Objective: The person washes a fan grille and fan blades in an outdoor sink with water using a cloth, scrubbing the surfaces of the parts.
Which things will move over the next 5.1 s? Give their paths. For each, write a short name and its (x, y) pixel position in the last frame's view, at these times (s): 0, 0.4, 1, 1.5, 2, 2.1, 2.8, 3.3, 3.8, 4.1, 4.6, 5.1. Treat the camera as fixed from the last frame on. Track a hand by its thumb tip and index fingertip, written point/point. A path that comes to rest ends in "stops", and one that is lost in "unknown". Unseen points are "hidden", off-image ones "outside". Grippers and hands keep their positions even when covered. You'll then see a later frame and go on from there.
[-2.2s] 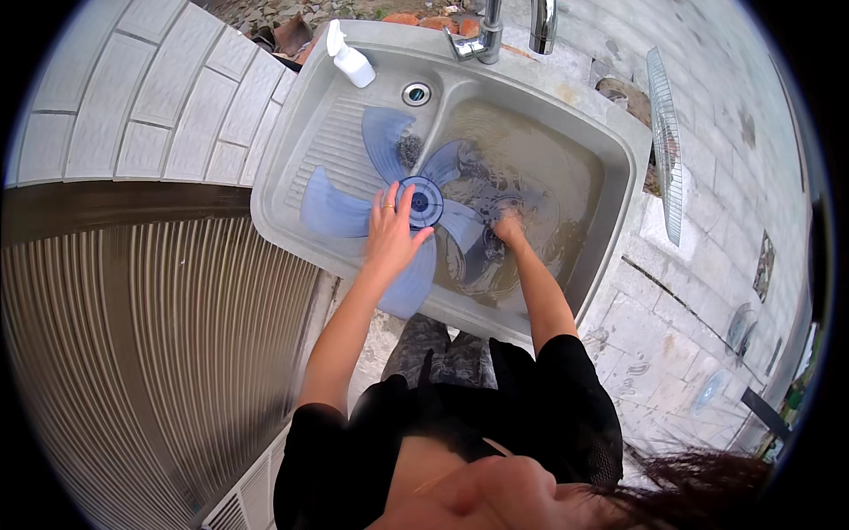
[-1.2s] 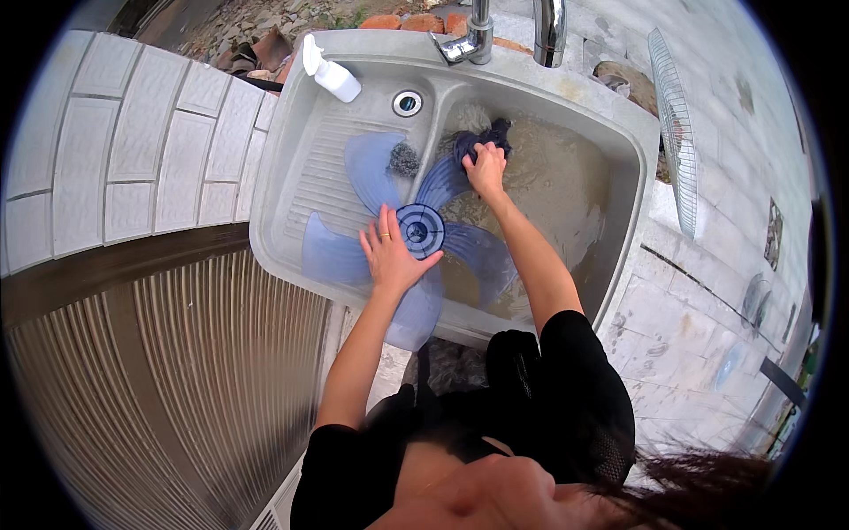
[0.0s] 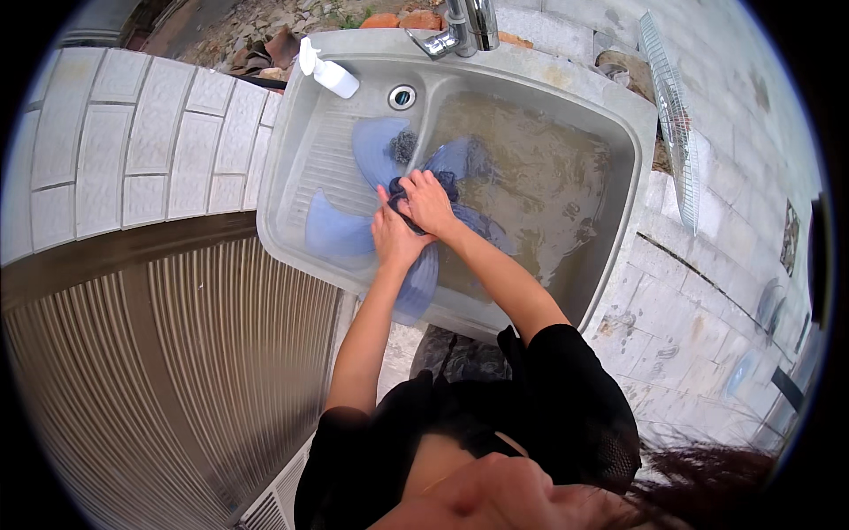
blue translucent fan blade: (413, 212) (419, 210) (362, 197) (383, 192) (384, 191) (386, 192) (383, 203) (384, 206) (385, 200) (371, 204) (366, 204) (385, 205)
dark cloth: (430, 189) (442, 204) (540, 191) (482, 175) (486, 153) (489, 162) (512, 220) (435, 199) (547, 232) (538, 237) (513, 223) (425, 205)
left hand: (435, 234)/(379, 188) (434, 232)/(392, 181) (392, 211)/(338, 185) (409, 196)/(370, 167) (394, 187)/(382, 172) (395, 187)/(383, 172) (408, 219)/(372, 182) (393, 199)/(371, 184) (402, 199)/(375, 175) (390, 223)/(368, 179) (372, 190)/(335, 192) (395, 200)/(383, 178)
right hand: (405, 195)/(409, 182) (435, 226)/(441, 215) (542, 177)/(546, 178) (470, 179)/(469, 171) (452, 150)/(460, 152) (444, 169)/(453, 169) (511, 205)/(510, 204) (416, 220)/(425, 218) (540, 231)/(546, 220) (534, 239)/(538, 219) (514, 211)/(520, 199) (394, 216)/(397, 199)

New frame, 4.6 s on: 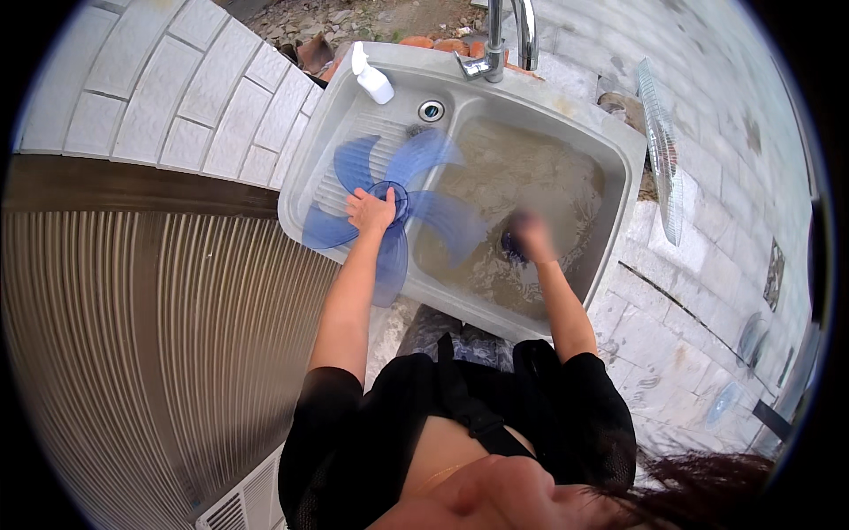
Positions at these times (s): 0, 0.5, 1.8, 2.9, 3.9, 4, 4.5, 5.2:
blue translucent fan blade: (387, 201) (405, 204) (390, 206) (409, 196) (388, 174) (400, 187) (406, 184) (420, 184)
dark cloth: (515, 237) (444, 206) (527, 238) (536, 237) (560, 273) (560, 273) (560, 273) (525, 251)
left hand: (395, 188)/(359, 186) (415, 200)/(406, 179) (408, 197)/(367, 185) (437, 211)/(406, 172) (354, 172)/(394, 156) (374, 180)/(407, 170) (337, 218)/(339, 219) (442, 197)/(416, 162)
right hand: (518, 225)/(523, 216) (414, 213)/(419, 197) (522, 238)/(532, 224) (538, 257)/(540, 246) (517, 213)/(488, 213) (508, 227)/(483, 222) (466, 243)/(460, 234) (534, 234)/(533, 230)

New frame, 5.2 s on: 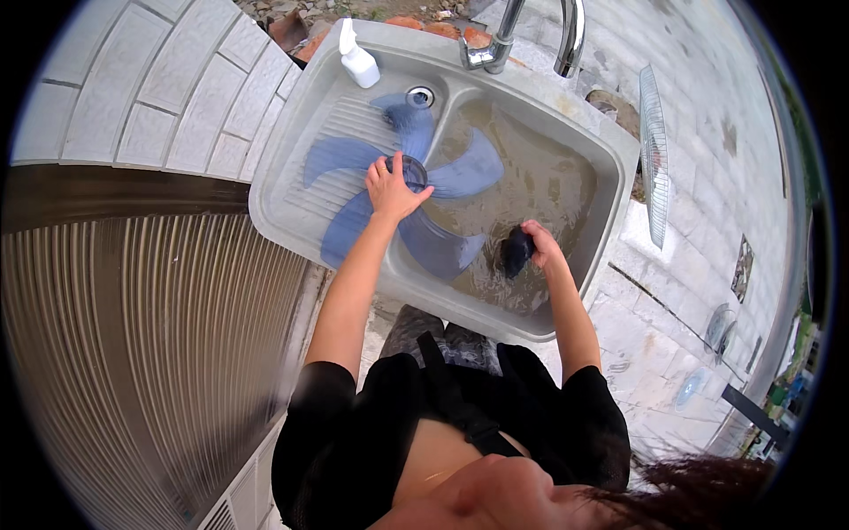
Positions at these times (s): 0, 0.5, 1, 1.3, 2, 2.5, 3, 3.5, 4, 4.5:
blue translucent fan blade: (405, 176) (412, 178) (410, 179) (403, 177) (402, 199) (409, 196) (398, 193) (394, 212) (405, 211) (401, 203)
dark cloth: (516, 250) (441, 171) (456, 169) (495, 183) (489, 215) (465, 188) (518, 205) (521, 206) (456, 172) (431, 187)
left hand: (428, 190)/(401, 153) (428, 197)/(401, 151) (426, 196)/(399, 149) (420, 199)/(400, 144) (403, 229)/(424, 187) (426, 220)/(424, 166) (406, 220)/(396, 157) (380, 238)/(422, 180) (426, 233)/(409, 182) (417, 223)/(404, 175)
right hand: (520, 230)/(519, 226) (443, 174)/(446, 159) (435, 184)/(440, 175) (500, 176)/(506, 170) (471, 234)/(470, 214) (469, 179)/(477, 167) (520, 215)/(524, 190) (501, 212)/(500, 198) (441, 156)/(454, 154) (423, 178)/(436, 175)

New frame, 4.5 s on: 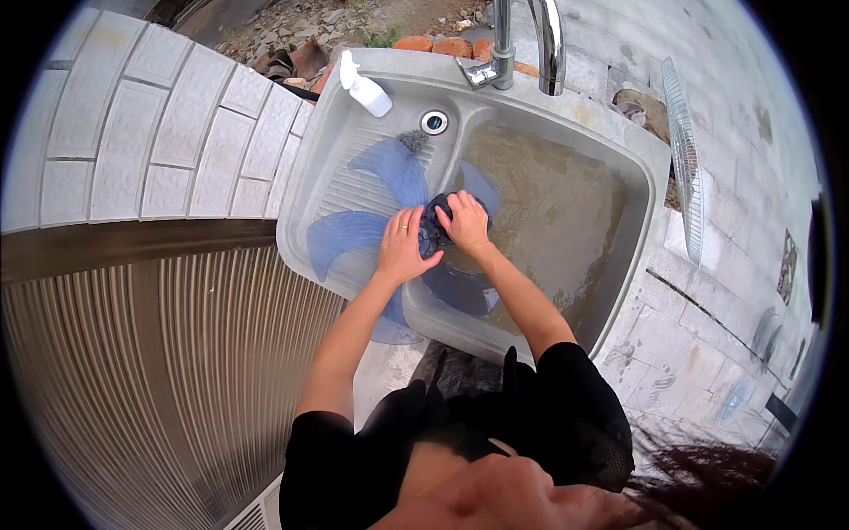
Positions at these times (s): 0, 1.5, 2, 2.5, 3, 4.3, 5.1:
blue translucent fan blade: (419, 235) (509, 235) (501, 229) (484, 217) (480, 208) (449, 204) (444, 234)
dark cloth: (439, 223) (552, 242) (552, 237) (518, 201) (500, 174) (510, 219) (528, 183)
left hand: (438, 253)/(420, 206) (497, 260)/(533, 233) (508, 223)/(492, 230) (475, 222)/(486, 185) (465, 214)/(473, 174) (432, 219)/(442, 173) (418, 243)/(444, 203)
right hand: (442, 206)/(455, 202) (542, 249)/(550, 235) (542, 235)/(553, 227) (497, 199)/(503, 187) (489, 167)/(496, 174) (507, 217)/(510, 201) (534, 149)/(529, 159)

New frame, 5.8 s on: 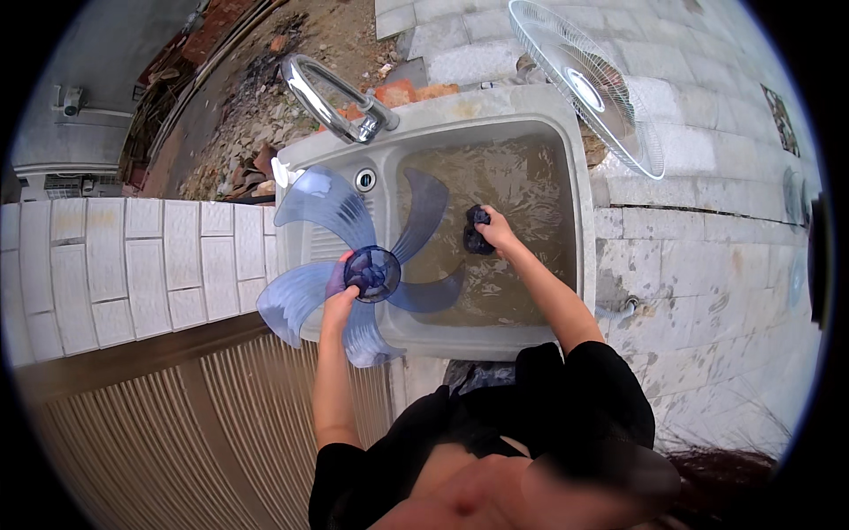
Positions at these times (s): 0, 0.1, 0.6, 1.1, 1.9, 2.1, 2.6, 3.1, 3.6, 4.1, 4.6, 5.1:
blue translucent fan blade: (371, 273) (375, 272) (392, 271) (366, 261) (380, 264) (392, 268) (376, 242) (404, 231) (393, 229) (389, 234) (382, 232) (375, 243)
dark cloth: (476, 229) (455, 226) (427, 170) (477, 211) (438, 160) (463, 185) (496, 212) (469, 247) (373, 204) (392, 223) (506, 221) (393, 238)
left hand: (358, 291)/(353, 252) (360, 288)/(355, 250) (378, 290)/(374, 250) (353, 285)/(341, 246) (365, 284)/(360, 244) (378, 285)/(378, 245) (366, 260)/(352, 220) (411, 236)/(391, 213) (411, 230)/(400, 208) (390, 250)/(375, 216) (376, 238)/(364, 222) (376, 262)/(381, 246)
right hand: (470, 227)/(472, 210) (448, 228)/(451, 210) (425, 169)/(432, 156) (471, 195)/(472, 189) (445, 174)/(442, 150) (461, 173)/(464, 166) (487, 195)/(491, 187) (466, 233)/(459, 227) (374, 218)/(371, 204) (396, 238)/(401, 230) (502, 235)/(503, 228) (399, 239)/(402, 231)

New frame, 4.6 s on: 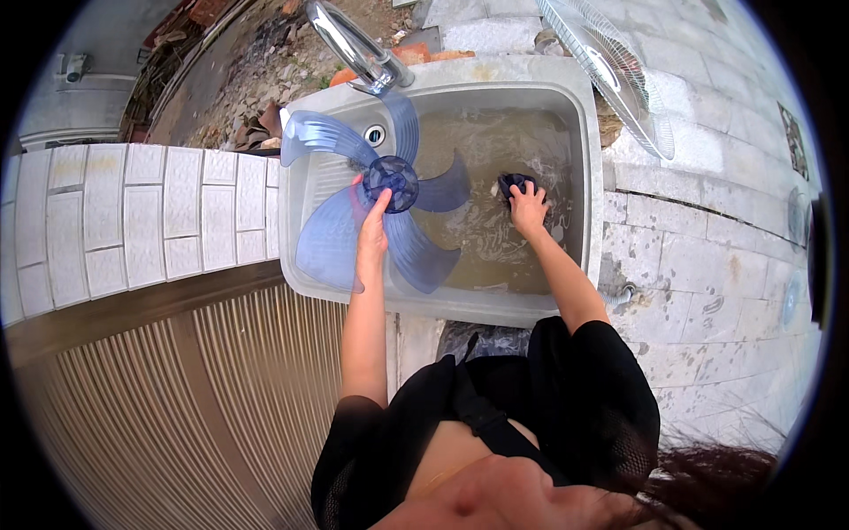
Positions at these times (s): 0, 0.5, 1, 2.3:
blue translucent fan blade: (390, 184) (382, 195) (346, 202) (322, 188)
dark cloth: (515, 188) (401, 189) (491, 162) (524, 213)
left hand: (383, 189)/(372, 173) (381, 214)/(387, 199) (357, 216)/(362, 203) (330, 212)/(313, 183)
right hand: (509, 201)/(511, 195) (408, 191)/(411, 183) (489, 179)/(493, 166) (499, 229)/(509, 201)

